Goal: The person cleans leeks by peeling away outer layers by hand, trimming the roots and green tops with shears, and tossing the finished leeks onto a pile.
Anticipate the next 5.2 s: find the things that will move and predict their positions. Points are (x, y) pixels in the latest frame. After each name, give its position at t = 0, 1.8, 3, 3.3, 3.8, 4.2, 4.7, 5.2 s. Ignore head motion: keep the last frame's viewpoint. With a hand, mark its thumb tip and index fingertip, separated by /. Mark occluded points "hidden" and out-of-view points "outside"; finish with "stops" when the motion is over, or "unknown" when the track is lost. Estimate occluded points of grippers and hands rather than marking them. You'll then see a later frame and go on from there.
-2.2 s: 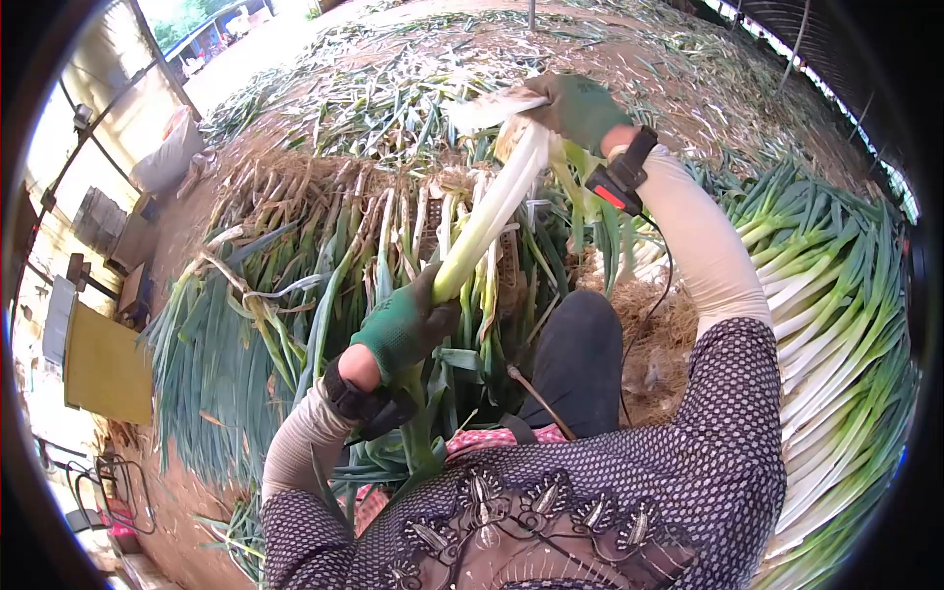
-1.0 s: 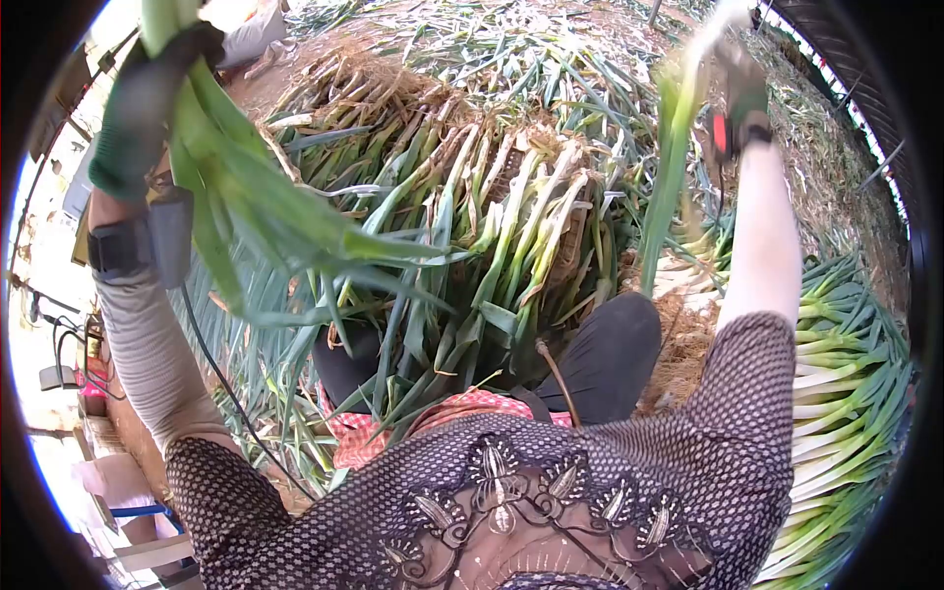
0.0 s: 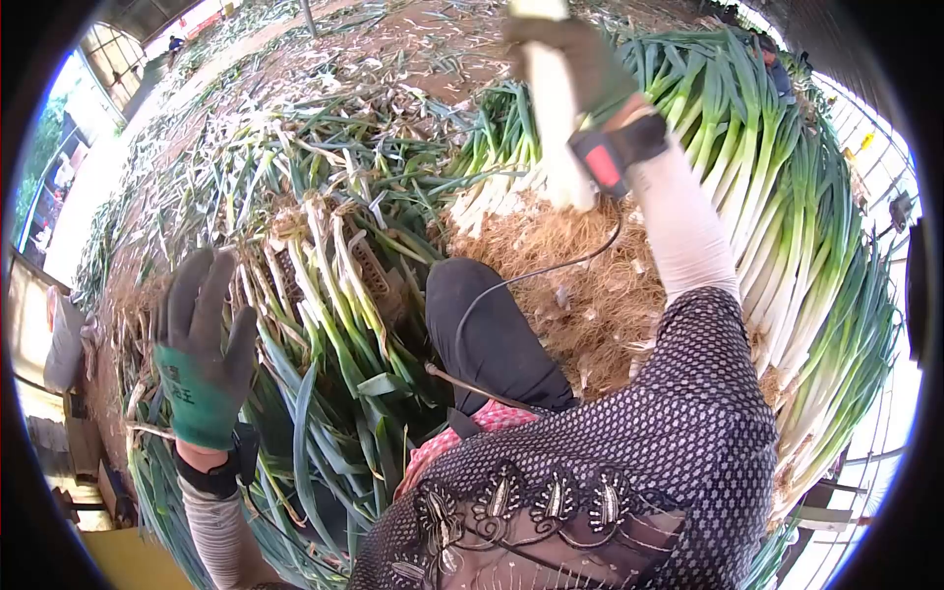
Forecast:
bunch of leeks: (345, 302) (354, 321) (296, 342) (273, 337) (259, 314) (222, 371) (277, 450) (293, 460)
handful of leek peelings: hidden hidden hidden hidden hidden hidden (273, 275) (287, 299)
left hand: (232, 312)/(219, 257) (352, 342)/(345, 345) (288, 345)/(307, 343) (266, 337)/(283, 337) (253, 305)/(256, 296) (214, 379)/(218, 364) (282, 497)/(269, 462) (288, 510)/(286, 470)
right hand: (518, 56)/(505, 35) (385, 341)/(386, 347) (373, 362)/(387, 351) (368, 375)/(378, 368) (271, 361)/(261, 318) (273, 308)/(259, 287) (253, 200)/(234, 224) (281, 222)/(235, 253)

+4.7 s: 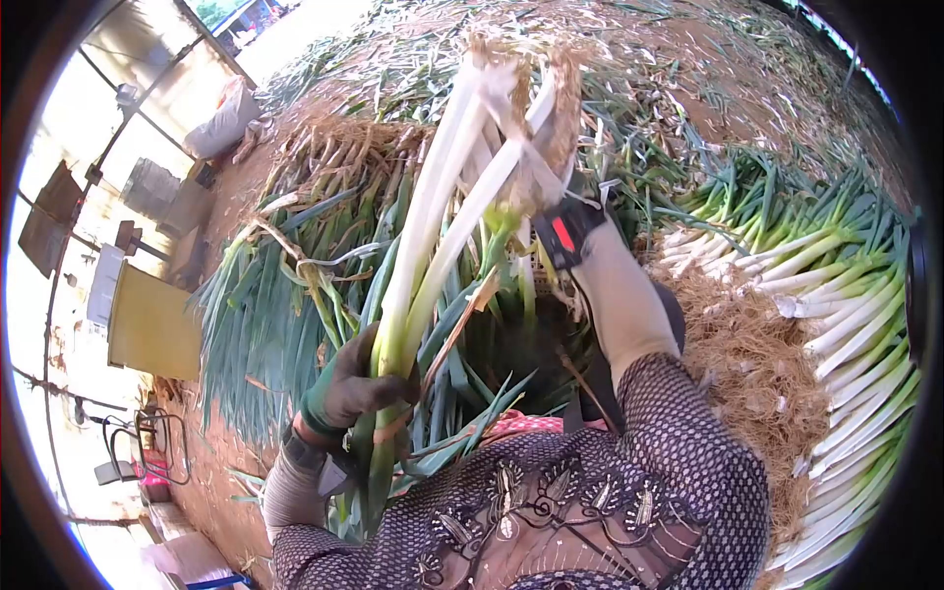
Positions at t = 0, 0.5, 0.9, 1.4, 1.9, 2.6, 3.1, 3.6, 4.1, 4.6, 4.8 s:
bunch of leeks: (398, 332) (399, 352) (412, 368) (386, 360) (362, 244) (208, 308) (303, 349) (337, 343) (337, 331) (407, 256) (371, 247)
handful of leek peelings: (524, 192) (546, 226) (498, 258) (658, 148) (448, 352) (535, 297) (562, 252) (580, 238) (557, 211) (579, 138) (576, 150)
left hand: (408, 388)/(412, 348) (399, 401)/(417, 363) (411, 411)/(439, 376) (389, 404)/(394, 384) (369, 249)/(380, 243) (203, 290)/(213, 288) (314, 352)/(318, 333) (349, 352)/(351, 338) (351, 339)/(358, 324) (426, 265)/(433, 250) (401, 257)/(409, 242)
right hand: (550, 118)/(509, 124) (591, 161)/(517, 152) (478, 238)/(455, 212) (682, 59)/(676, 65) (441, 380)/(418, 351) (530, 313)/(520, 297) (573, 265)/(578, 256) (566, 251)/(577, 255) (561, 220)/(561, 205) (617, 115)/(583, 91) (593, 118)/(562, 103)

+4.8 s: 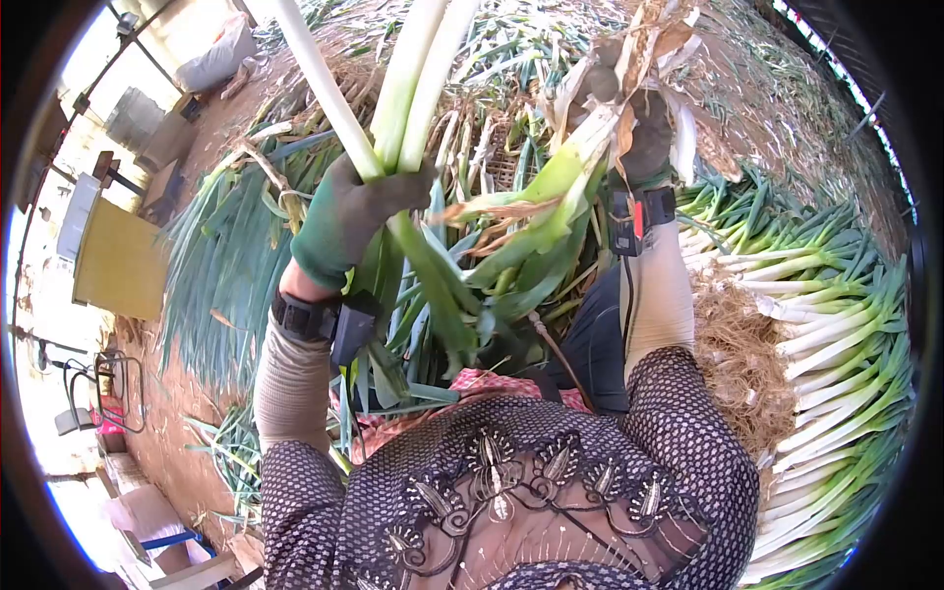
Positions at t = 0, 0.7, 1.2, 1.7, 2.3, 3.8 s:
bunch of leeks: (388, 170) (445, 180) (409, 190) (464, 173) (477, 169) (472, 186)
handful of leek peelings: (608, 118) (481, 153) (552, 110) (483, 145) (526, 169) (504, 191)
left hand: (423, 184)/(430, 172) (465, 190)/(460, 179) (432, 197)/(441, 182) (487, 207)/(502, 183) (496, 210)/(498, 174) (485, 206)/(497, 186)
right hand: (631, 92)/(603, 71) (471, 150)/(467, 115) (572, 116)/(548, 95) (487, 144)/(475, 120) (522, 168)/(506, 149) (513, 177)/(498, 155)

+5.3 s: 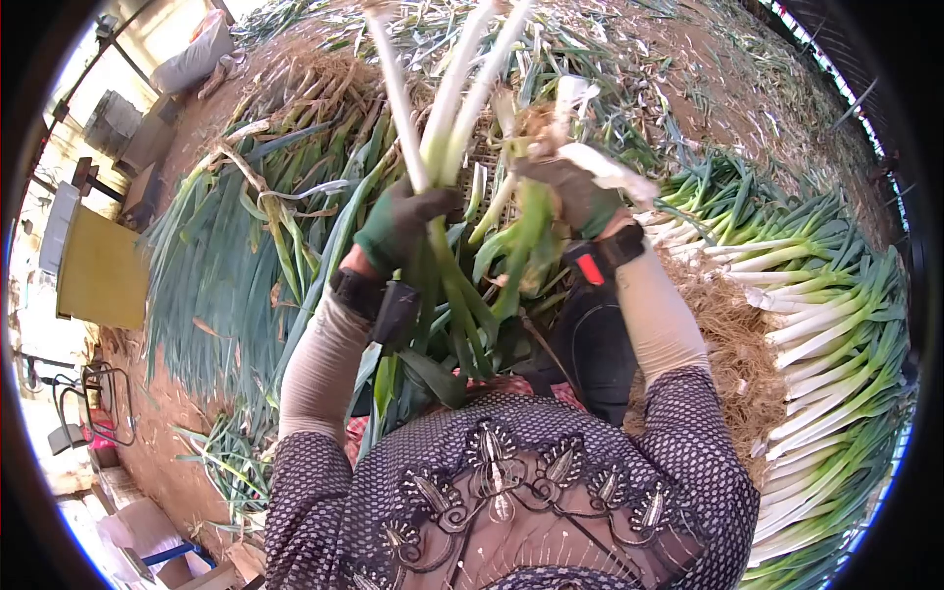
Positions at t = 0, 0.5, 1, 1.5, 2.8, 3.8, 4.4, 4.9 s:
bunch of leeks: (434, 184) (480, 208) (437, 193) (474, 207) (497, 221) (436, 199) (456, 200) (442, 201)
handful of leek peelings: (546, 155) (543, 61) (692, 43) (534, 117) (626, 66) (641, 129) hidden hidden
left hand: (455, 196)/(462, 197) (509, 216)/(530, 189) (448, 214)/(461, 201) (491, 222)/(495, 206) (522, 242)/(515, 212) (453, 204)/(444, 189) (480, 213)/(465, 198) (463, 201)/(452, 192)
right hand: (528, 175)/(514, 170) (529, 89)/(509, 99) outside (520, 106)/(504, 84) (632, 26)/outside (611, 73)/(625, 61) (449, 94)/(475, 95) (528, 128)/(524, 115)

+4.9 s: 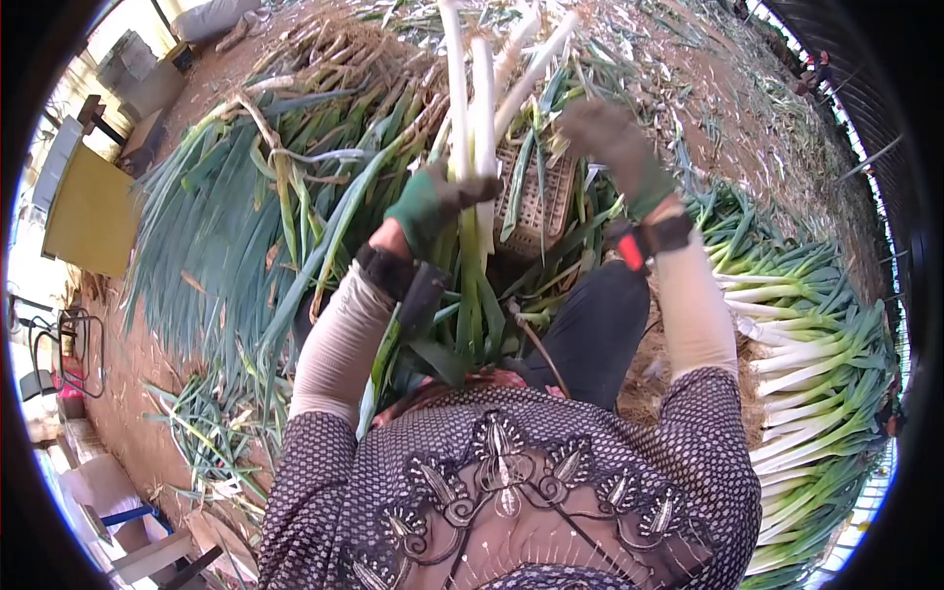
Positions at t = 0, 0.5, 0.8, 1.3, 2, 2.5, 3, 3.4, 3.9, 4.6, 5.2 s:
bunch of leeks: (472, 184) (459, 166) (471, 189) (472, 192) (445, 41) outside (309, 25) (206, 38) (541, 200) (880, 428) hidden
left hand: (496, 187)/(482, 177) (484, 163)/(475, 157) (494, 207)/(495, 191) (491, 212)/(493, 190) outside outside outside outside (545, 238)/(567, 179) (422, 93)/(433, 83) (482, 300)/(475, 282)
right hand: (573, 129)/(569, 116) (471, 213)/(471, 203) (508, 163)/(496, 156) (783, 93)/(773, 86) (460, 326)/(437, 298) (573, 214)/(568, 174) (513, 280)/(505, 274) (596, 86)/(597, 69) (596, 172)/(589, 159) (850, 441)/(866, 452) (801, 469)/(811, 482)

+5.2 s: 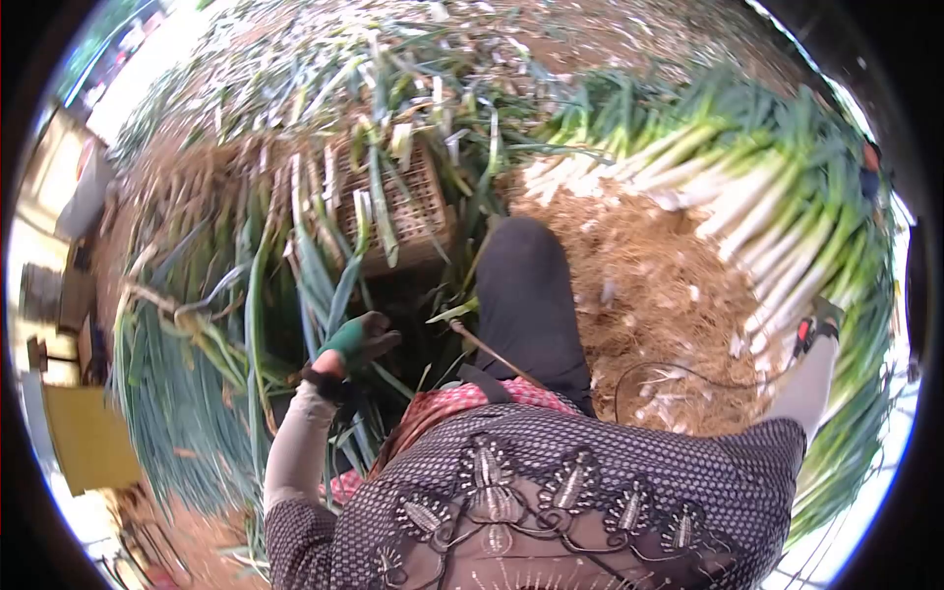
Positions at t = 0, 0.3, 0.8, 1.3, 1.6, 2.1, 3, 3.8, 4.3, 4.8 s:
worn metal shears: hidden hidden hidden (389, 312) (388, 298) (365, 336) (347, 202) (342, 162) (314, 174) hidden
left hand: (394, 339)/(384, 325) (387, 343)/(378, 334) (363, 356)/(358, 345) (354, 308)/(395, 305) (390, 303)/(404, 296) (404, 377)/(406, 364) (441, 378)/(439, 370) (403, 403)/(404, 403) (395, 386)/(396, 382) (322, 364)/(326, 349)
right hand: (819, 293)/(837, 298) (740, 166)/(741, 150) (462, 340)/(440, 334) (441, 356)/(429, 350) (441, 335)/(441, 282) (392, 379)/(387, 344) (341, 224)/(340, 223) (331, 184)/(340, 177) (306, 196)/(316, 184) (365, 252)/(379, 231)

